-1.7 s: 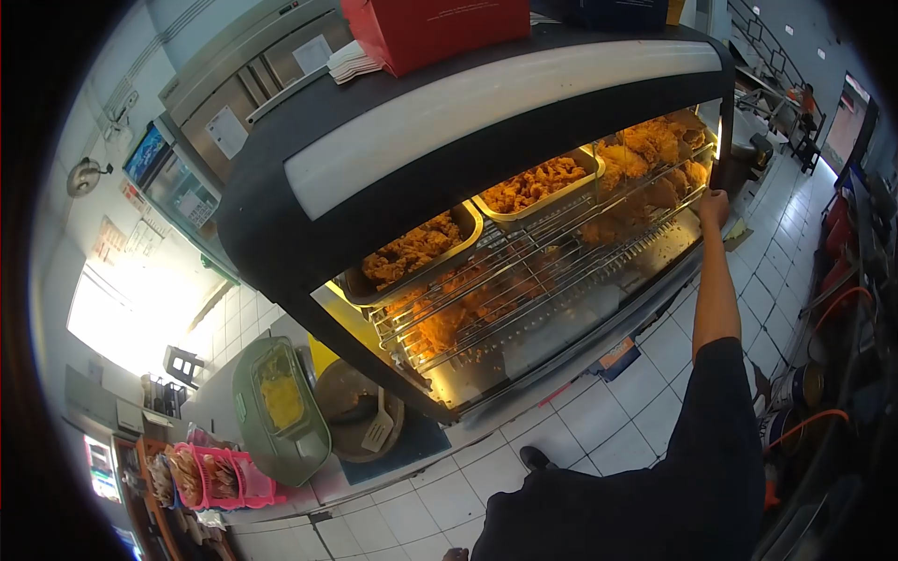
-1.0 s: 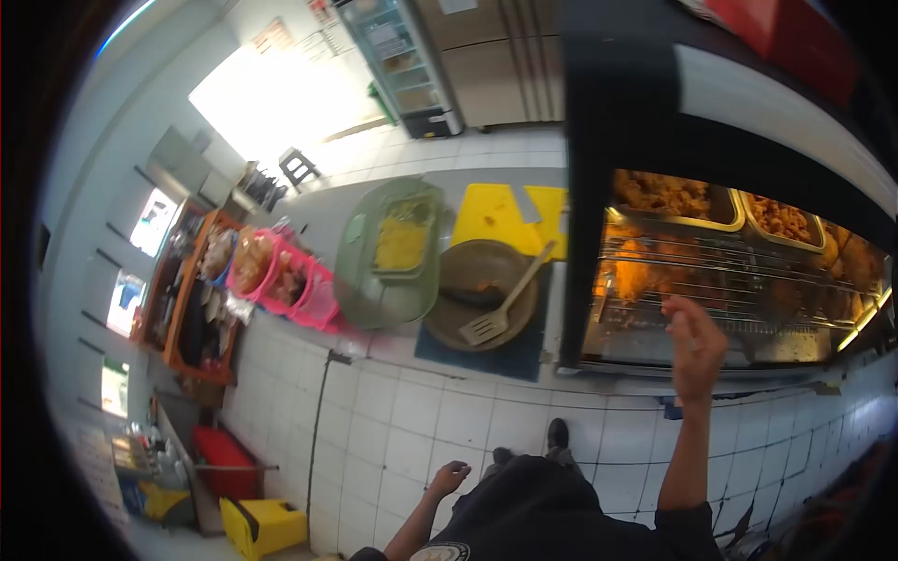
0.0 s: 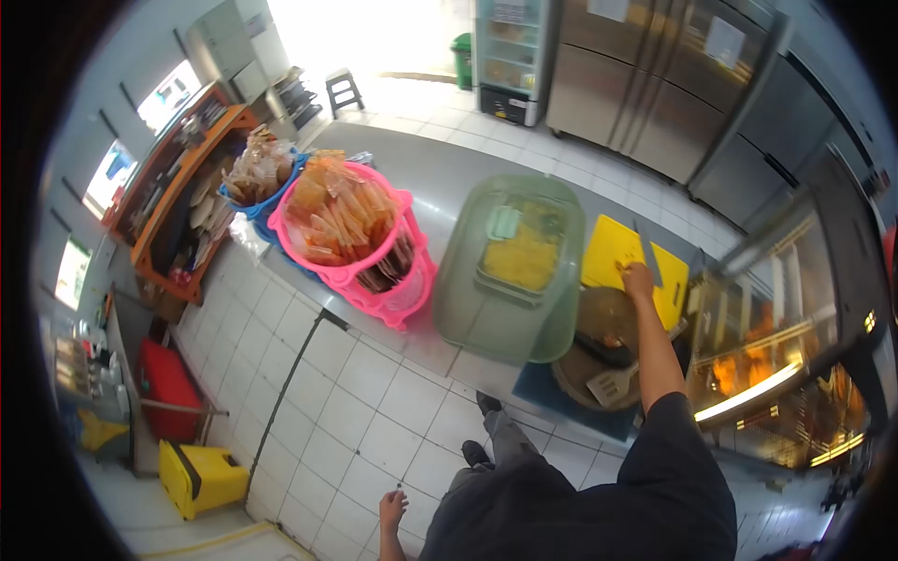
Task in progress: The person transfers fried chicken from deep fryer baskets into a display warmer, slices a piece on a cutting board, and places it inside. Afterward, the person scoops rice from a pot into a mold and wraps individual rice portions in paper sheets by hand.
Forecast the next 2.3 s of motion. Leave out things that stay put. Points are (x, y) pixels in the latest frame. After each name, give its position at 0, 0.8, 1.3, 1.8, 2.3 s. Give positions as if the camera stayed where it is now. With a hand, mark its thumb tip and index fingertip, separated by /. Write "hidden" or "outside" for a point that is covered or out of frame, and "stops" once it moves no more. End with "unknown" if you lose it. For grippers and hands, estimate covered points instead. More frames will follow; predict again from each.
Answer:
small fried chicken piece: (620, 266) (502, 235) (135, 387) hidden hidden
left hand: (401, 493)/(402, 493) (362, 450)/(364, 453) (315, 484)/(320, 488) (234, 411)/(239, 415) (224, 366)/(230, 372)
right hand: (625, 269)/(627, 269) (495, 229)/(482, 216) (122, 360)/(114, 359) (98, 259)/(100, 266) (158, 235)/(161, 235)

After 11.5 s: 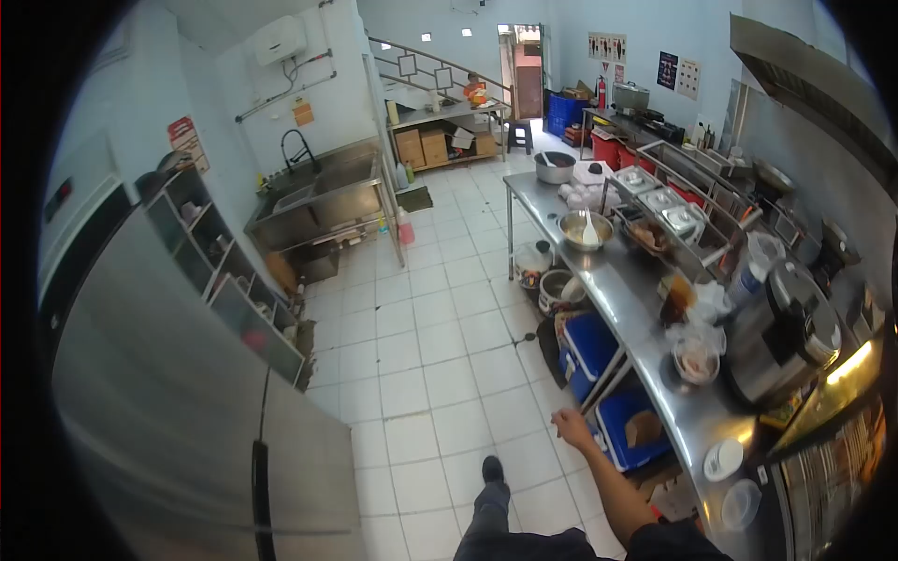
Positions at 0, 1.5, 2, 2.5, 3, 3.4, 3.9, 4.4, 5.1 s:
black rice mold cup: (595, 168) (595, 168) (595, 168) (597, 169) (607, 182) stops
left hand: outside (454, 183)/(453, 187) (471, 176)/(470, 179) (567, 152)/(567, 155) (601, 160)/(607, 161) (602, 160)/(603, 164) (589, 153)/(592, 156) stops
right hand: (555, 421)/(555, 429) (493, 182)/(493, 188) (546, 141)/(552, 145) (594, 162)/(601, 165) (609, 172)/(607, 176) (587, 153)/(590, 156) (577, 156)/(579, 157) stops

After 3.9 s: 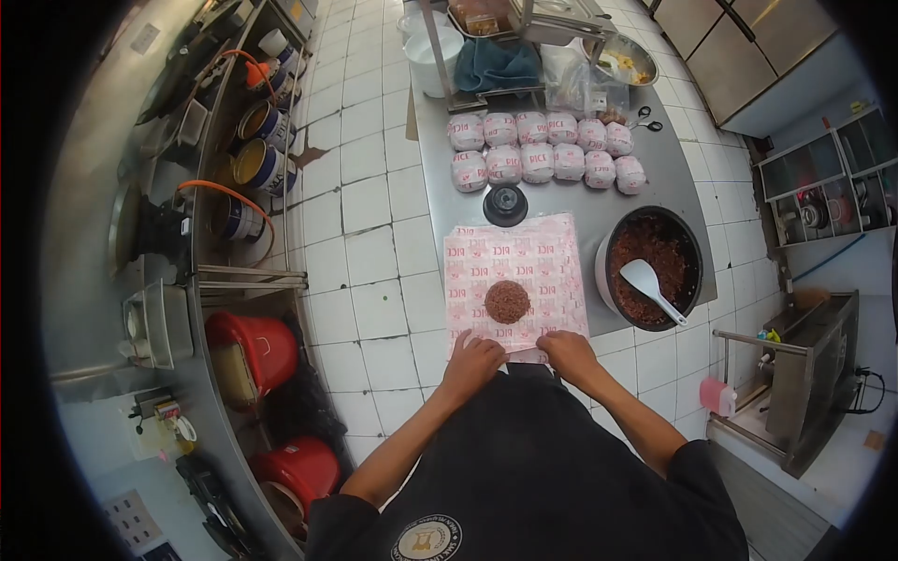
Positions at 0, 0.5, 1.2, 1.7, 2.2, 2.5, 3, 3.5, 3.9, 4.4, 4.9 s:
pink printed rice wrapper: (514, 285) (514, 293) (515, 293) (515, 294) (516, 296) (517, 292) (511, 277) (510, 278) (503, 276) (515, 291) (507, 305)
left hand: (504, 361)/(499, 350) (507, 371)/(504, 355) (504, 370)/(503, 356) (507, 365)/(503, 357) (526, 357)/(523, 355) (499, 352)/(497, 349) (466, 310)/(460, 311) (508, 323)/(514, 308) (506, 318)/(514, 306) (504, 311)/(511, 299) (487, 320)/(487, 306)
right hand: (551, 353)/(546, 348) (549, 367)/(551, 349) (552, 367)/(550, 352) (553, 355)/(551, 350) (551, 359)/(551, 350) (558, 347)/(556, 342) (559, 295)/(561, 299) (566, 292)/(567, 300) (530, 271)/(542, 265) (552, 315)/(548, 306) (531, 326)/(536, 313)

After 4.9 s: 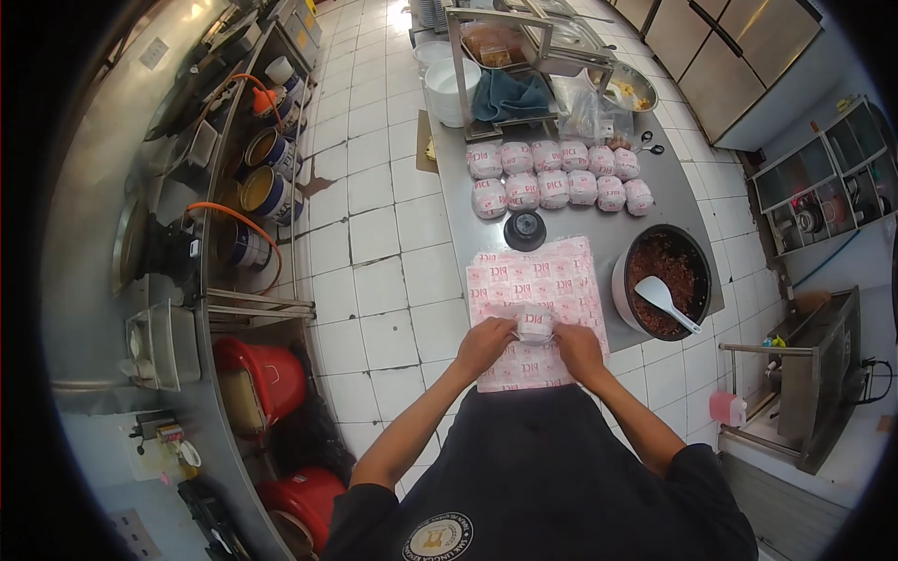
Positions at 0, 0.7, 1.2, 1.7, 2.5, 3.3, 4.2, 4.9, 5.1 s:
black rice mold cup: (525, 230) (525, 230) (525, 230) (525, 230) (525, 230) (581, 251) (655, 286) hidden hidden
pink printed rice wrapper: (532, 325) (534, 326) (534, 318) (580, 303) (648, 170) stops
white rice paddle: (662, 299) (662, 299) (662, 299) (662, 299) (662, 299) (667, 248) (666, 317) (671, 306) (677, 302)
left hand: (514, 340)/(514, 327) (512, 327)/(517, 313) (524, 307)/(527, 301) (591, 273)/(579, 260) (670, 293)/(675, 277) (615, 238)/(574, 232) (680, 296)/(650, 261) (662, 326)/(664, 299) (660, 334)/(659, 299)
right hand: (556, 344)/(560, 331) (559, 327)/(558, 316) (559, 336)/(560, 315) (616, 291)/(603, 282) (671, 173)/(673, 171) (690, 264)/(686, 251) (696, 311)/(697, 312) (693, 311)/(692, 313) (702, 305)/(700, 304)

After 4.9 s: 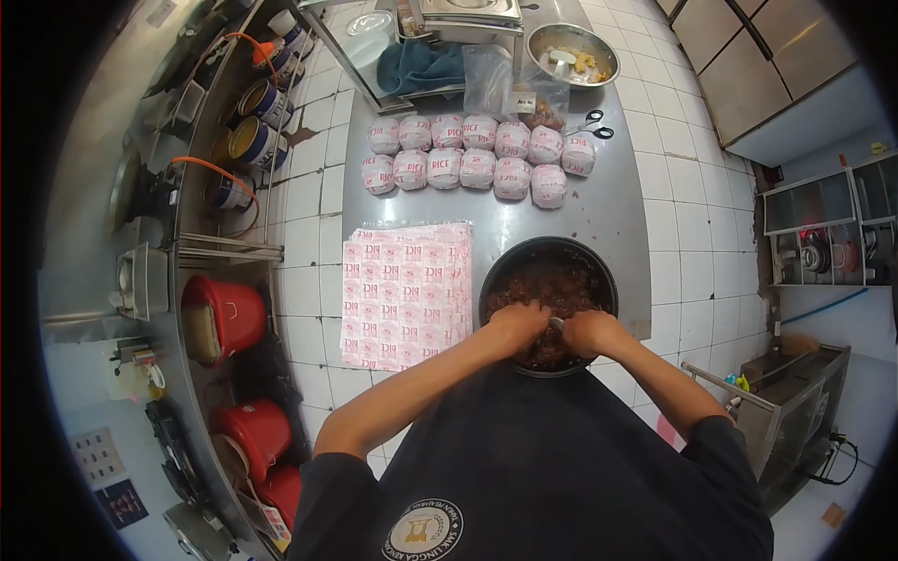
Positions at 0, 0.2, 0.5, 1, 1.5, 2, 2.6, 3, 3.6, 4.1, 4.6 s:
black rice mold cup: hidden hidden hidden hidden hidden hidden hidden hidden (519, 301) (533, 290) (520, 285)
white rice paddle: (557, 324) (563, 322) (555, 330) (549, 298) (554, 296) (562, 294) (552, 315) (544, 310) (563, 298) (542, 281) (587, 266)
left hand: (525, 345)/(538, 315) (515, 354)/(529, 314) (514, 340)/(527, 299) (514, 316)/(527, 293) (517, 309)/(527, 285) (520, 314)/(529, 290) (528, 351)/(533, 305) (536, 330)/(528, 286) (531, 333)/(520, 274) (525, 307)/(525, 279) (542, 316)/(507, 260)
right hand: (574, 339)/(578, 339) (583, 336)/(589, 333) (577, 356)/(582, 356) (565, 316)/(569, 317) (567, 318)/(570, 320) (565, 321)/(566, 317) (557, 351)/(567, 342) (550, 344)/(555, 337) (588, 300)/(595, 323) (557, 311)/(561, 311) (604, 290)/(606, 306)

